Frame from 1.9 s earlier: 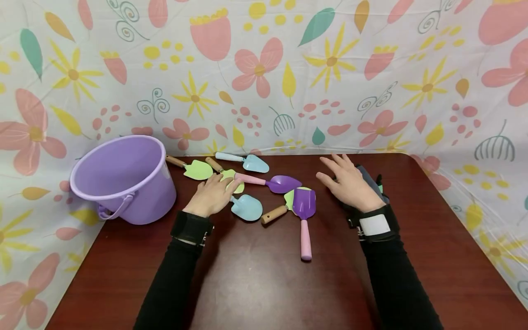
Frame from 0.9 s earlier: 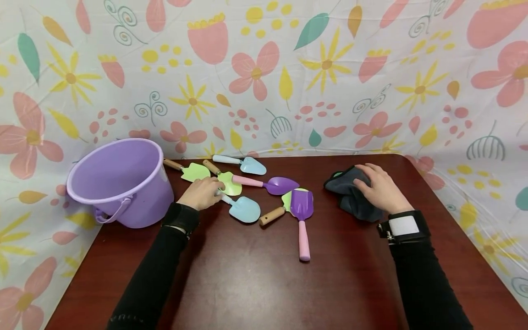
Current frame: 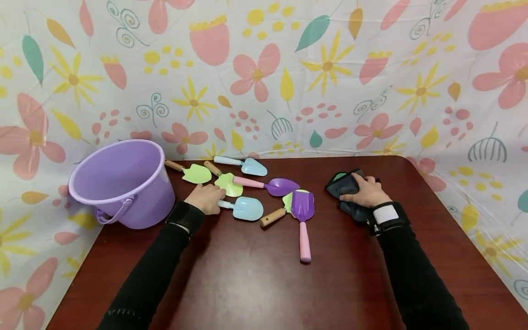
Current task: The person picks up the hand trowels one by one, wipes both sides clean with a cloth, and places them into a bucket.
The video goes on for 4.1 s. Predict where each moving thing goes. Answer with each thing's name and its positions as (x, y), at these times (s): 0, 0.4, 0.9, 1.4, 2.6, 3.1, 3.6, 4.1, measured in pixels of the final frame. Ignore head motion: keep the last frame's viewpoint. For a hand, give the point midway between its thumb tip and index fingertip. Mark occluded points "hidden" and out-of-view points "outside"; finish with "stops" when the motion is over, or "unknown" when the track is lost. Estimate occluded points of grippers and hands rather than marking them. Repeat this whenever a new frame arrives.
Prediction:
light blue trowel with rounded blade: (235, 207) (238, 206) (241, 203) (248, 188) (273, 172) (273, 174) (274, 174) (279, 171)
dark gray and green cloth: (350, 194) (351, 198) (351, 203) (360, 181) (335, 157) (297, 166) (293, 169) (303, 166)
left hand: (226, 204) (230, 209) (238, 210) (247, 196) (272, 184) (278, 181) stops
right hand: (355, 184) (354, 189) (357, 194) (368, 169) (329, 153) (298, 162) (297, 162) (311, 158)

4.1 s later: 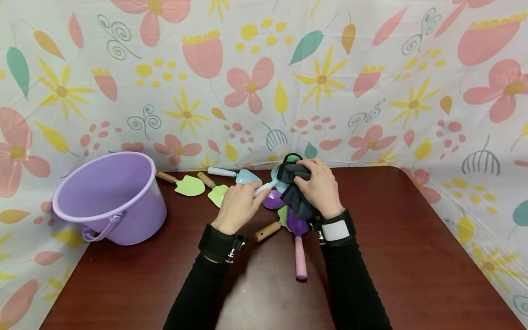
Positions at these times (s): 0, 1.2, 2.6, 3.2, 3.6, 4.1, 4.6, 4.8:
light blue trowel with rounded blade: (274, 183) (267, 186) (276, 190) (266, 194) (265, 192) (275, 188) (276, 181) (277, 182)
dark gray and green cloth: (296, 187) (289, 198) (312, 189) (291, 197) (289, 198) (298, 189) (325, 167) (323, 168)
right hand: (306, 170) (295, 180) (320, 171) (295, 182) (293, 182) (307, 171) (342, 149) (340, 149)

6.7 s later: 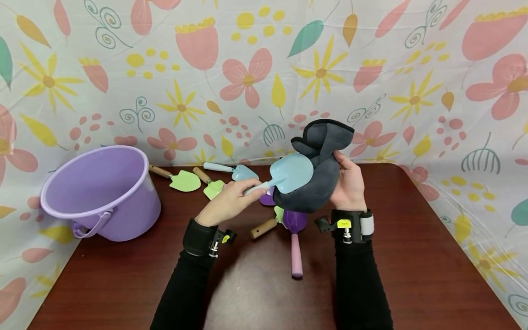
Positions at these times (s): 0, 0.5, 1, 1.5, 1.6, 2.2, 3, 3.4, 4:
light blue trowel with rounded blade: (275, 182) (275, 180) (288, 190) (284, 190) (285, 190) (282, 190) (277, 183) (281, 183) (283, 191)
dark gray and green cloth: (317, 168) (317, 171) (298, 167) (311, 163) (315, 163) (329, 163) (322, 166) (295, 173) (305, 164)
left hand: (271, 194) (272, 193) (284, 201) (280, 202) (280, 202) (278, 201) (272, 197) (278, 195) (275, 202)
right hand: (343, 147) (338, 149) (327, 158) (332, 143) (334, 142) (350, 140) (340, 142) (327, 156) (325, 144)

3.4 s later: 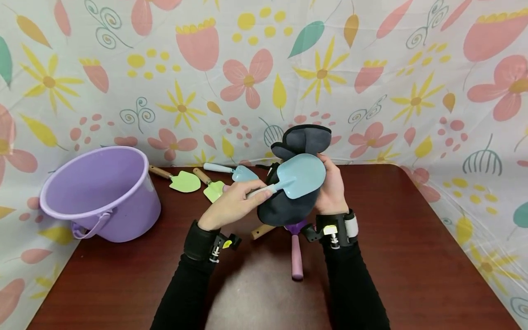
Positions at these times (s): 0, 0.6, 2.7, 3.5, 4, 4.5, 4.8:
light blue trowel with rounded blade: (281, 184) (283, 192) (175, 162) (102, 167) (100, 182) (109, 195) (109, 198)
dark gray and green cloth: (295, 174) (305, 165) (363, 165) (357, 191) (356, 195) (352, 205) (352, 208)
left hand: (278, 197) (276, 203) (172, 168) (97, 177) (100, 188) (111, 200) (113, 205)
right hand: (327, 157) (326, 145) (386, 136) (367, 162) (366, 164) (360, 174) (357, 178)

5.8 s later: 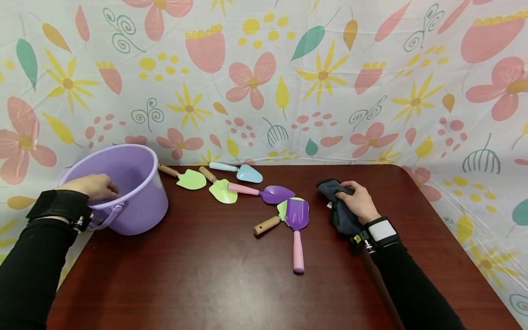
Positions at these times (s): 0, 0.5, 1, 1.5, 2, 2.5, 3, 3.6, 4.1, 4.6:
dark gray and green cloth: (342, 207) (343, 208) (343, 208) (343, 208) (341, 208) (337, 206) (335, 205) (336, 207) (343, 200) (324, 181)
pointed purple trowel with pink handle: (261, 192) (261, 192) (261, 192) (261, 192) (261, 192) (261, 192) (261, 193) (262, 194) (257, 186) (249, 177)
left hand: (124, 199) (127, 183) (140, 168) (170, 164) (209, 174) (242, 186) (256, 190) (262, 196) (256, 189) (249, 185)
right hand: (347, 188) (353, 180) (354, 183) (352, 186) (349, 193) (343, 196) (340, 198) (341, 198) (350, 183) (330, 164)

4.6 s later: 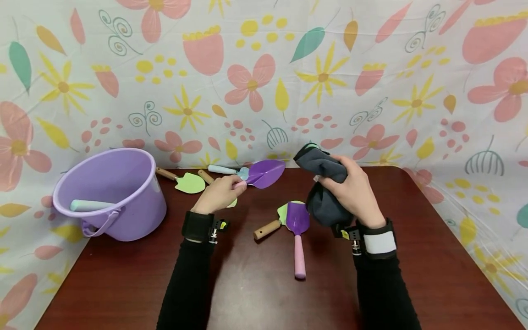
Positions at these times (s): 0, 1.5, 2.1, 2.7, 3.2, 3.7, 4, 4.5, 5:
dark gray and green cloth: (325, 184) (282, 182) (297, 180) (317, 177) (296, 179) (281, 184) (286, 183) (296, 181) (309, 178)
pointed purple trowel with pink handle: (248, 181) (268, 180) (270, 180) (269, 178) (267, 175) (269, 181) stops
left hand: (249, 189) (276, 181) (275, 190) (276, 188) (274, 184) (279, 182) (279, 186) (279, 188) (276, 190)
right hand: (331, 167) (285, 167) (302, 160) (329, 153) (303, 161) (287, 170) (294, 166) (305, 160) (322, 155)

